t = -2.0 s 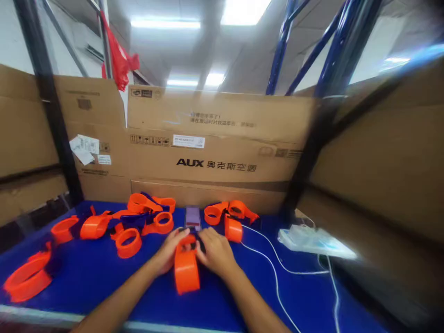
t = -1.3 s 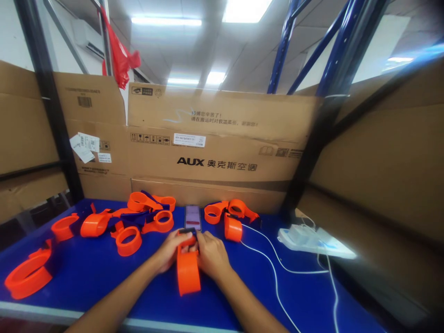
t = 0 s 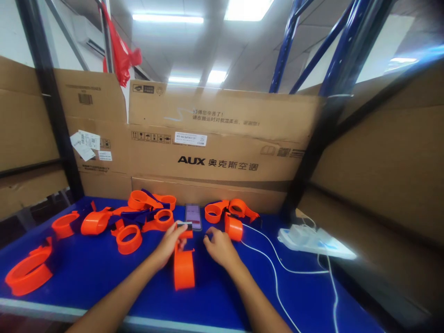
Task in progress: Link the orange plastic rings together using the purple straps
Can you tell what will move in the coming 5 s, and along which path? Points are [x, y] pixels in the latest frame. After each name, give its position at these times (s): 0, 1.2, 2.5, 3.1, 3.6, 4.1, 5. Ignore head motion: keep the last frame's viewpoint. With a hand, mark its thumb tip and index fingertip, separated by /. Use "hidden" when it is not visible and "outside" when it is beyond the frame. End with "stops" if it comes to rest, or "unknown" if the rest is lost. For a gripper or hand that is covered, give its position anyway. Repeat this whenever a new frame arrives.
orange plastic ring dispenser: [184, 265] hidden [180, 269] [182, 271] [168, 251] [170, 251] [220, 229]
small black blade cover: [187, 226] [203, 228] hidden hidden hidden hidden hidden
thin metal blade: hidden hidden [194, 226] [195, 228] [201, 225] [189, 242] hidden
right hand: [207, 235]/[205, 235] [204, 232]/[200, 226] [200, 229]/[196, 226] [198, 229]/[199, 232] [203, 226]/[203, 228] [195, 235]/[190, 231] [232, 227]/[229, 225]

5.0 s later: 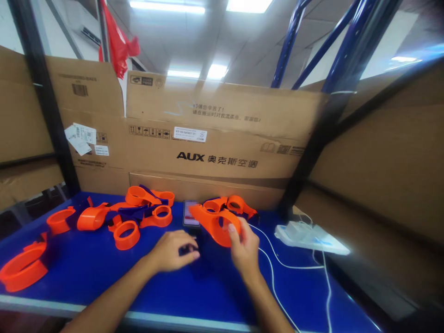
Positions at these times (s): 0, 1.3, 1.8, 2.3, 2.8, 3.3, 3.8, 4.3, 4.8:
orange plastic ring dispenser: [221, 226] [237, 259] [237, 259] [227, 244] [234, 242] stops
orange plastic ring dispenser: hidden [235, 215] [187, 236] [185, 243] [188, 248] [187, 255] [186, 253] [165, 240] [171, 244]
dark blue plastic piece: hidden hidden hidden hidden hidden hidden hidden [200, 242] [201, 268]
left hand: [198, 252]/[198, 248] [199, 239]/[202, 239] [182, 216]/[189, 215] [183, 218]/[190, 218] [184, 217]/[186, 213] [190, 223]/[191, 218] [186, 219]/[188, 217] [170, 206]/[176, 214] [172, 209]/[178, 220]
right hand: [231, 223]/[228, 220] [239, 210]/[241, 210] [189, 247]/[188, 225] [226, 242]/[230, 239] [196, 225]/[192, 225] [198, 230]/[193, 232] [197, 227]/[192, 228] [207, 225]/[202, 216] [206, 241]/[202, 239]

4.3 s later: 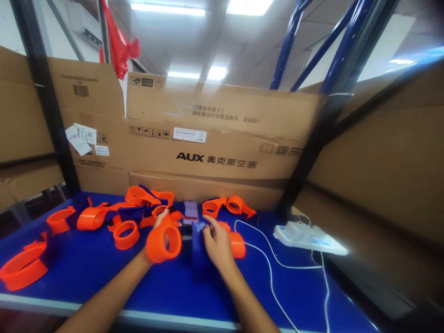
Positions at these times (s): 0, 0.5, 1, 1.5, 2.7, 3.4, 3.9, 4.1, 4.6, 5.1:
orange plastic ring dispenser: [164, 240] [170, 244] hidden hidden [179, 266] [183, 264] [181, 265] [174, 268] [174, 273] [173, 262]
dark blue plastic piece: [199, 242] [198, 269] stops
right hand: [206, 226]/[201, 217] [204, 242]/[201, 239] [194, 242]/[201, 235] [191, 239]/[195, 235] [193, 235]/[193, 216] [196, 237]/[192, 220] [194, 238]/[191, 221] [192, 236]/[190, 223] [196, 235]/[193, 230] [203, 231]/[201, 226]

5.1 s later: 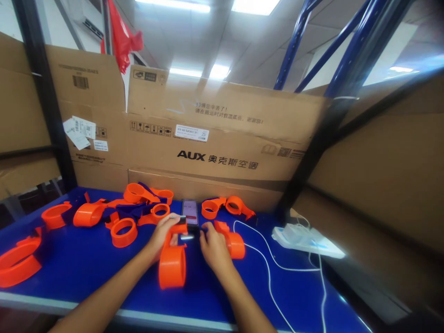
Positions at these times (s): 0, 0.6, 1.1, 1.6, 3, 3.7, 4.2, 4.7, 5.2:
orange plastic ring dispenser: [172, 262] [176, 272] [164, 247] [172, 256] [174, 267] [174, 267] [174, 267] [174, 263] [171, 257]
thin metal blade: hidden hidden [168, 210] [178, 215] [187, 221] [196, 227] hidden hidden hidden
left hand: [180, 218]/[181, 221] [185, 220]/[189, 226] [166, 204]/[169, 213] [175, 209]/[181, 220] [186, 223]/[183, 223] unknown
right hand: [203, 230]/[201, 225] [193, 235]/[189, 219] [195, 228]/[193, 219] [194, 226]/[191, 223] [194, 222]/[194, 225] [201, 226]/[201, 230] [198, 232]/[196, 234] [198, 234]/[194, 233] [199, 232]/[198, 228]

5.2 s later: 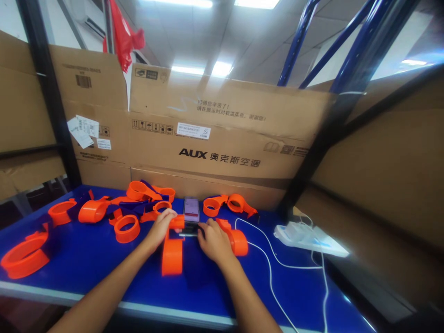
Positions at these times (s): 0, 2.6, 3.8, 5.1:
orange plastic ring dispenser: [172, 253] [240, 235] [244, 228] [240, 225]
orange plastic ring dispenser: [212, 206] [215, 203] [174, 204] [184, 215]
left hand: [177, 213]/[179, 217] [217, 210]/[214, 208] [166, 203]/[169, 201] [177, 214]/[179, 209]
right hand: [200, 229]/[199, 225] [246, 238]/[248, 226] [246, 230]/[251, 223] [206, 208]/[205, 199]

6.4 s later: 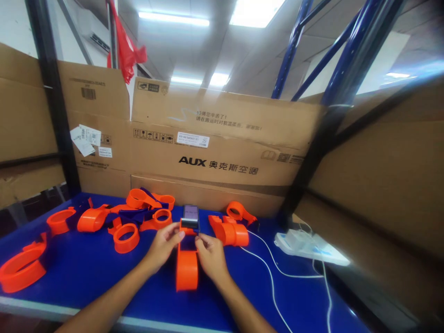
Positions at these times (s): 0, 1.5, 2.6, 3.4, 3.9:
orange plastic ring dispenser: [187, 265] [170, 257] [179, 279] [185, 276] [181, 279]
left hand: [184, 232]/[187, 221] [171, 221]/[173, 231] [186, 235]/[186, 236] stops
right hand: [197, 236]/[197, 248] [199, 243]/[191, 230] [192, 244]/[191, 228] [195, 246]/[189, 227] [192, 248]/[188, 229]

